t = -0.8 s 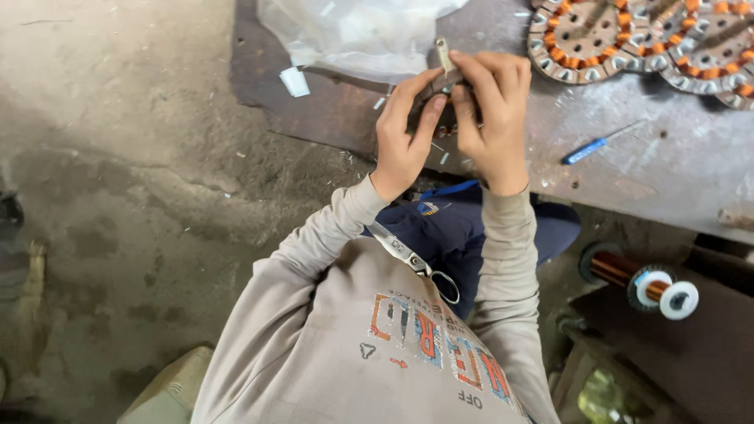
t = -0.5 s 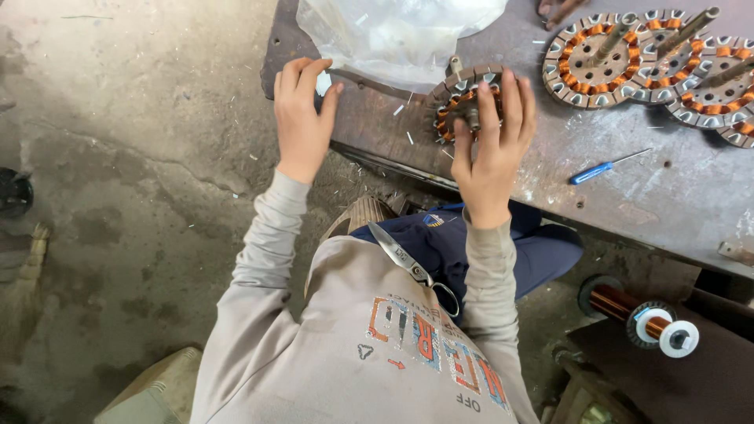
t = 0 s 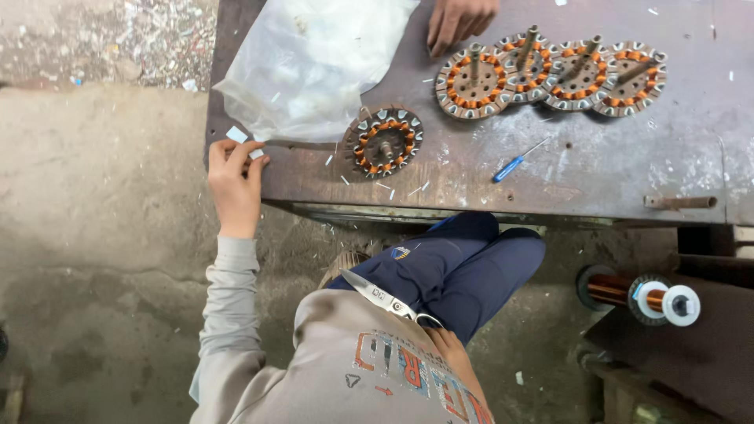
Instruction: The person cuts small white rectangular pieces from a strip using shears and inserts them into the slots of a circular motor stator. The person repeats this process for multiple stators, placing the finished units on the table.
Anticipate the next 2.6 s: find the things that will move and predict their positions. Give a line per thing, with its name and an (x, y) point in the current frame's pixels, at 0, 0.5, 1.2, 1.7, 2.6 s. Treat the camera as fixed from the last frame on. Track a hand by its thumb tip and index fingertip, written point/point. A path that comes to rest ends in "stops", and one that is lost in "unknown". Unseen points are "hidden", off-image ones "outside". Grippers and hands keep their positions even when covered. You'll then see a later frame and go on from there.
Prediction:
metal shears: (398, 307) (393, 282) (326, 237) (328, 239) (334, 241)
small white insulation strip: (257, 153) (245, 168) (291, 218) (295, 220) (304, 220)
left hand: (262, 157)/(258, 146) (256, 172)/(246, 164) (296, 222)/(293, 207) (297, 221)/(294, 208) (303, 225)/(298, 217)
right hand: (424, 350)/(422, 329) (423, 310)/(418, 293) (325, 278)/(336, 261) (318, 274)/(336, 263) (320, 273)/(340, 265)

